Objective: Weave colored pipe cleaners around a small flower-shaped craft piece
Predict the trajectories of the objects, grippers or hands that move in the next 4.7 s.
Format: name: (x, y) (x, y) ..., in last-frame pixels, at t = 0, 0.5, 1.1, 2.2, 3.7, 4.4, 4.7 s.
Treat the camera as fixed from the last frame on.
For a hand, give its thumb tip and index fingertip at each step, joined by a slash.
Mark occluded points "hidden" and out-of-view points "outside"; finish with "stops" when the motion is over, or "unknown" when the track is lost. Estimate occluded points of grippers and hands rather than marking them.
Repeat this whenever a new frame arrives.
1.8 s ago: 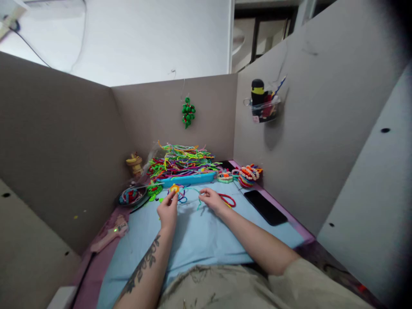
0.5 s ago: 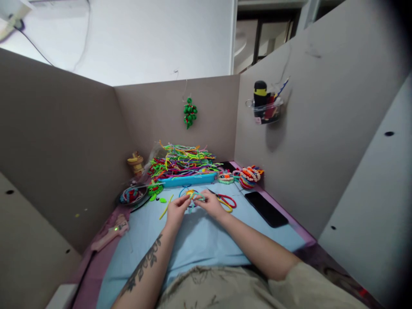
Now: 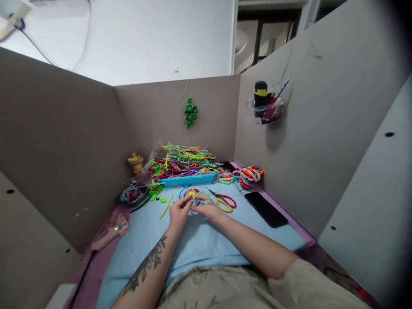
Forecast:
light teal pipe cleaner: (201, 201) (203, 199) (199, 193) (195, 212) (195, 201) (203, 198) (204, 186)
right hand: (191, 206)/(194, 203) (196, 198)/(197, 201) (195, 206)/(191, 199) (197, 198)/(196, 198) (193, 209)/(190, 203) (192, 207)/(193, 197) (194, 200)/(195, 197)

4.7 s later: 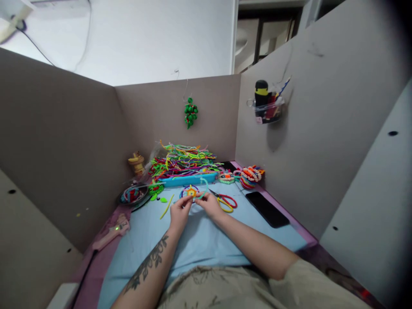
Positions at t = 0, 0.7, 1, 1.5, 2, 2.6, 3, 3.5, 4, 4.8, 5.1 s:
light teal pipe cleaner: (204, 185) (199, 193) (200, 193) (204, 192) (199, 194) (199, 197) (200, 195) (202, 196) (199, 199) (201, 201) (203, 199)
right hand: (194, 199)/(196, 197) (200, 194)/(201, 193) (201, 193)/(201, 194) (204, 189)/(204, 194) (198, 195)/(199, 200) (200, 199)/(200, 197) (204, 194)/(205, 193) (206, 193)/(204, 191) (196, 204)/(197, 198) (193, 204)/(194, 197) (196, 197)/(194, 195)

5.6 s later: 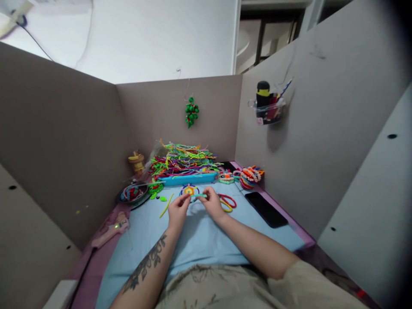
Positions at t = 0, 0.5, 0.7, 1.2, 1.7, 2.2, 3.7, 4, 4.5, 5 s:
light teal pipe cleaner: (198, 197) (194, 203) (195, 200) (190, 211) (194, 213) (197, 210) (203, 197) (199, 188) stops
right hand: (199, 196)/(204, 194) (194, 206)/(190, 201) (195, 205)/(190, 204) (197, 209)/(191, 202) (197, 197)/(196, 199) (196, 197)/(195, 196) (202, 195)/(203, 197) (198, 197)/(198, 190) (195, 198)/(199, 200) (198, 197)/(200, 195)

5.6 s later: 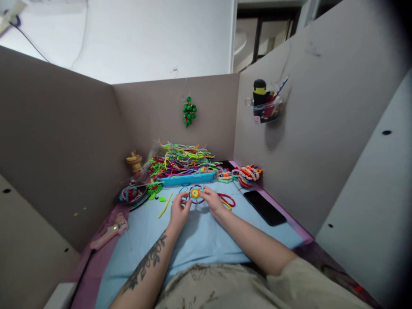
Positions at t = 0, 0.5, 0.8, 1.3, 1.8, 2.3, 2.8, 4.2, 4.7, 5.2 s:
flower-shaped pipe cleaner craft: (195, 194) (192, 194) (192, 192) (187, 192) (190, 193) (190, 195) (191, 195) (191, 193) (191, 194) (193, 196)
light teal pipe cleaner: (201, 192) (200, 193) (199, 193) (198, 193) (200, 193) (199, 197) (198, 200) (197, 198) (197, 211) (201, 205)
right hand: (200, 192)/(202, 198) (197, 194)/(197, 195) (198, 194)/(201, 193) (201, 190)/(201, 191) (204, 192)/(203, 193) (199, 197)/(199, 197) (193, 208)/(192, 198) (195, 198)/(197, 197) (195, 197)/(196, 199) (195, 200)/(198, 203)

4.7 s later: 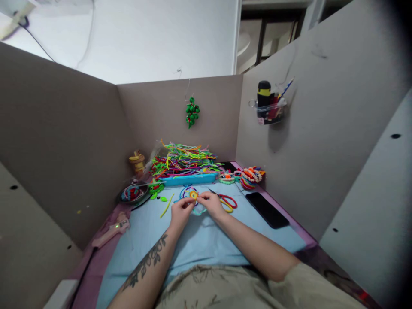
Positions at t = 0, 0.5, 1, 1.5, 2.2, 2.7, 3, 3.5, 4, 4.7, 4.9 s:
light teal pipe cleaner: (198, 211) (203, 205) (197, 214) (202, 192) (201, 193) (203, 194) (206, 187) hidden hidden (199, 197) (198, 196)
left hand: (194, 202)/(195, 201) (195, 204)/(196, 202) (192, 203)/(192, 199) (192, 200)/(190, 197) (195, 202)/(195, 202) (196, 205)/(196, 205) (192, 200)/(189, 198) (195, 202)/(192, 202) (196, 203)/(193, 203) (190, 198)/(185, 198) (190, 197)/(185, 198)
right hand: (197, 198)/(197, 199) (197, 200)/(200, 203) (192, 212)/(190, 213) (198, 198)/(200, 195) (201, 194)/(206, 197) (201, 195)/(203, 199) (203, 191)/(205, 196) (198, 195)/(200, 200) (199, 196)/(197, 198) (202, 195)/(202, 194) (201, 197)/(204, 200)

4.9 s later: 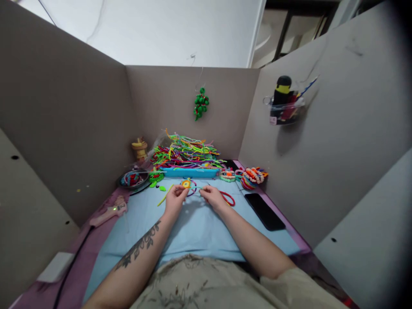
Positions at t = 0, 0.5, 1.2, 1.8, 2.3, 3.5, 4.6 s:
light teal pipe cleaner: (198, 189) (200, 187) (197, 192) (198, 190) (194, 191) (192, 200) (192, 195)
right hand: (200, 190)/(202, 194) (203, 187)/(202, 188) (197, 193)/(196, 196) (195, 193)/(195, 187) (194, 195)/(194, 197) (198, 194)/(193, 195) (196, 193)/(194, 193)

